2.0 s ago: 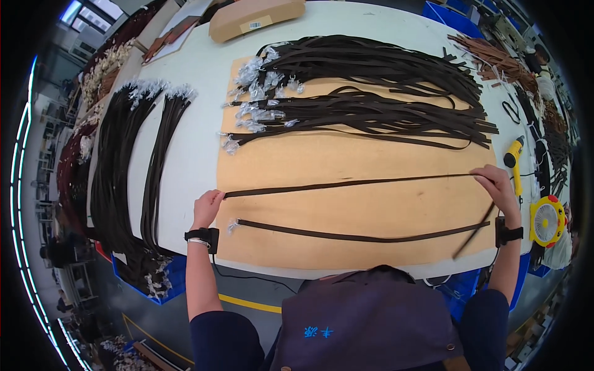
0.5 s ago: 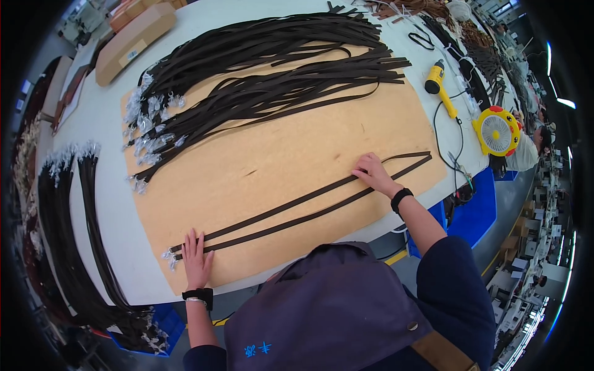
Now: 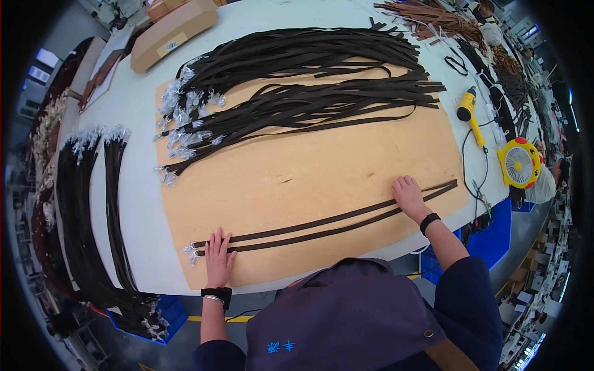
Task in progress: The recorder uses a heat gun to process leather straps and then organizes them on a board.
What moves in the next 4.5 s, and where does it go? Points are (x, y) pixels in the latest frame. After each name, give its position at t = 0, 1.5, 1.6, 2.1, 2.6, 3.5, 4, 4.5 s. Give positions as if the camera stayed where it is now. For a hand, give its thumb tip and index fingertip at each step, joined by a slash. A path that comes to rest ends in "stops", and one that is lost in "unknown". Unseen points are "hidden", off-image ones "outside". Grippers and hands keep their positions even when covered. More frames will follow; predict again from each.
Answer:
dark leather strap with clasp: (325, 221) (301, 229) stops
dark leather strap with clasp: hidden (306, 202) (304, 207) (304, 204) (304, 217) (301, 223) stops
dark leather strap with clasp: hidden hidden hidden hidden hidden (264, 125) (294, 191) (297, 195)
left hand: (234, 252)/(228, 233) (228, 225)/(228, 216) (212, 225)/(213, 216) (197, 240)/(199, 219) (237, 249)/(225, 230) (200, 180)/(200, 175) (205, 227)/(205, 225) (194, 236)/(200, 220)
right hand: (394, 193)/(394, 189) (346, 197)/(349, 194) (360, 192)/(362, 189) (422, 172)/(411, 161) (395, 193)/(395, 187) (292, 172)/(287, 167) (282, 211)/(289, 206) (429, 160)/(428, 159)

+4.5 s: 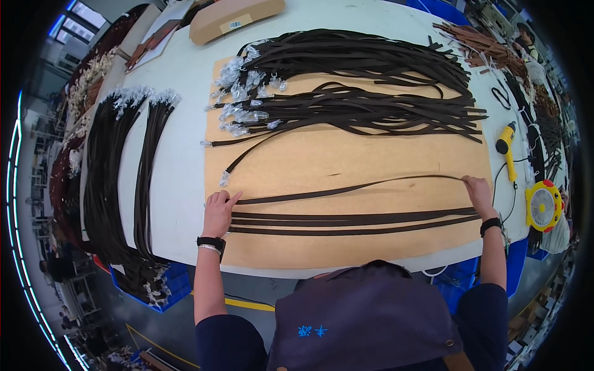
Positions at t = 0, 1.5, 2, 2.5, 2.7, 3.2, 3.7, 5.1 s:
dark leather strap with clasp: (343, 189) hidden (343, 213) stops
dark leather strap with clasp: (320, 125) (340, 172) (341, 193) (341, 206) stops
dark leather strap with clasp: hidden hidden hidden hidden hidden (314, 144) (323, 187) (353, 204)
left hand: (228, 211)/(238, 196) (252, 209)/(247, 214) (236, 197)/(231, 197) (258, 222)/(254, 200) (242, 179)/(236, 160) (255, 197)/(267, 188) (191, 198)/(198, 187) (265, 176)/(268, 169)
right hand: (465, 183)/(463, 181) (306, 201)/(315, 197) (456, 180)/(466, 185) (401, 209)/(406, 208) (399, 183)/(402, 185) (324, 181)/(313, 161) (419, 186)/(426, 184) (345, 166)/(334, 146)

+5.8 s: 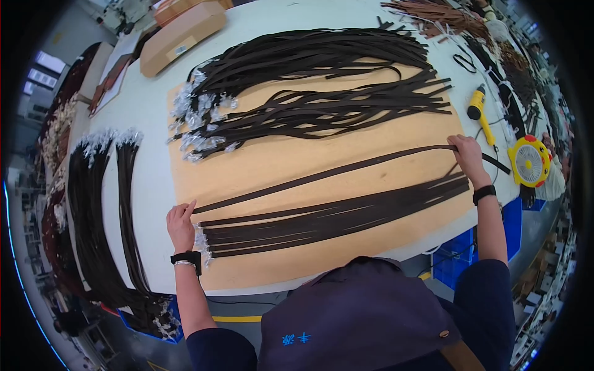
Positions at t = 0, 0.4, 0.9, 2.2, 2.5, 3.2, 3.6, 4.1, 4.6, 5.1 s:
dark leather strap with clasp: (329, 235) (329, 235) (329, 235) (329, 235) (329, 235) (348, 229) (330, 239) stops
dark leather strap with clasp: (325, 211) (325, 211) (325, 211) (362, 208) (363, 207) (359, 204) (359, 204) (359, 204) hidden hidden
dark leather strap with clasp: (323, 203) (323, 203) (358, 201) (361, 201) (361, 199) (361, 199) (361, 199) (361, 199) hidden hidden
dark leather strap with clasp: (316, 177) (351, 193) (367, 187) stops
dark leather strap with clasp: hidden hidden hidden hidden hidden hidden hidden hidden (306, 139) (313, 152)
left hand: (187, 215)/(193, 201) (209, 226)/(208, 204) unknown
right hand: (453, 146)/(451, 142) (426, 176)/(423, 163) (435, 189)/(439, 177) (427, 181)/(428, 179) (428, 182)/(429, 180) (425, 206)/(427, 204) (419, 195)/(425, 179) (401, 167)/(402, 159) (318, 143)/(312, 140) (367, 141)/(377, 140)

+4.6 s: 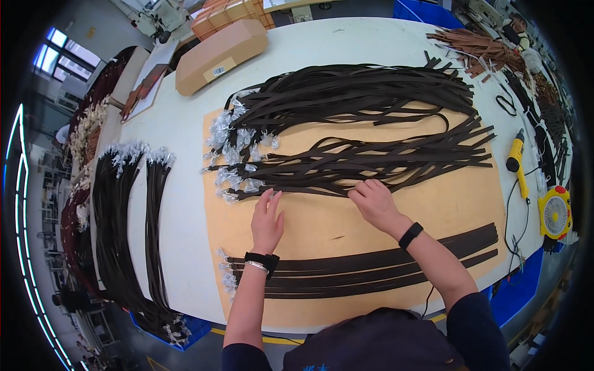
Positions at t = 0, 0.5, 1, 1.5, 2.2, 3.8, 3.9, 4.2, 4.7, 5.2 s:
dark leather strap with clasp: (348, 195) (355, 215) (348, 241) (346, 253) (351, 253) stops
dark leather strap with clasp: hidden hidden hidden hidden (328, 189) (350, 246) stops
dark leather strap with clasp: hidden hidden hidden hidden hidden hidden hidden hidden (352, 159) (381, 210)
bunch of dark leather straps: (351, 164) (351, 164) (351, 164) (351, 164) (351, 164) (351, 164) (352, 167) (354, 145) stops
left hand: (286, 214)/(282, 196) (260, 226)/(263, 225) (243, 250)/(242, 243) (241, 258)/(242, 254) (257, 227)/(256, 224) (264, 220)/(261, 202) (268, 214)/(264, 193) (275, 187)/(270, 171) (302, 195)/(299, 186) (289, 227)/(288, 225)
right hand: (360, 200)/(354, 196) (411, 205)/(419, 204) (454, 216)/(461, 214) (429, 238)/(433, 235) (353, 221)/(351, 201) (395, 203)/(393, 190) (390, 198)/(388, 184) (384, 163)/(381, 149) (326, 183)/(327, 171) (367, 213)/(376, 209)

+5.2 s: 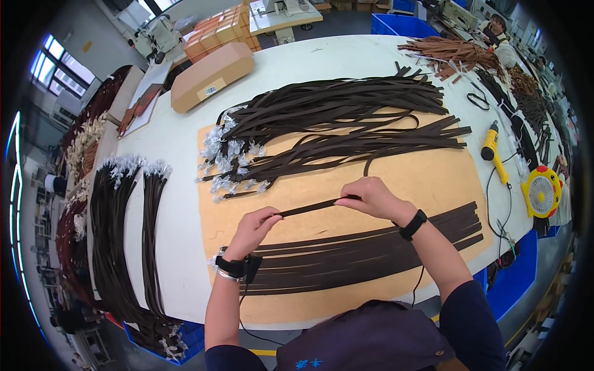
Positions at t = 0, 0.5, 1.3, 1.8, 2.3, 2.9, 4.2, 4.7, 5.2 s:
dark leather strap with clasp: (353, 195) (327, 218) (332, 233) (332, 233) (332, 233) (332, 233) hidden hidden hidden
dark leather strap with clasp: hidden hidden hidden (336, 140) (351, 183) (326, 211) (372, 217) (372, 217) hidden
dark leather strap with clasp: hidden hidden hidden hidden hidden hidden (352, 155) (348, 174) (359, 191)
left hand: (275, 220)/(274, 219) (224, 235)/(221, 233) (252, 207)/(249, 199) (261, 159)/(259, 159) (282, 198)/(291, 207) (210, 236)/(208, 236) (267, 180)/(265, 177) (274, 212)/(272, 214) (275, 226)/(277, 228)
right hand: (341, 200)/(349, 197) (433, 197)/(441, 197) (406, 202)/(408, 202) (370, 205)/(371, 203) (328, 198)/(333, 196) (450, 173)/(459, 176) (335, 194)/(333, 177) (320, 200)/(327, 194) (336, 207)/(343, 202)

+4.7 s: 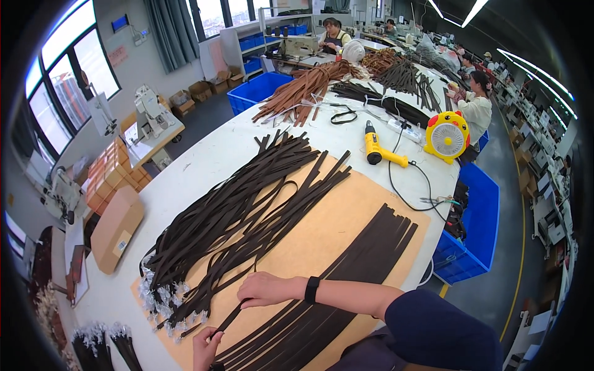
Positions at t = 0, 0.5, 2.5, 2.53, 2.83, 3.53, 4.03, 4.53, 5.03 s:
dark leather strap with clasp: (254, 276) (270, 285) (279, 319) (279, 319) (278, 317) (275, 311) (292, 296) (309, 279) (313, 276)
left hand: (222, 333)/(222, 335) (228, 343)/(231, 343) (212, 325)/(210, 322) (215, 324)/(213, 321) (247, 339)/(244, 338) (246, 333)/(242, 334) (268, 333)/(253, 320) (311, 318)/(297, 301) (308, 320)/(297, 305)
right hand: (245, 309)/(249, 301) (260, 308)/(265, 299) (303, 281)/(299, 279) (299, 287)/(296, 285) (289, 310)/(285, 306) (289, 300)/(290, 297) (304, 302)/(302, 298) (356, 252)/(353, 242) (355, 244)/(351, 237)

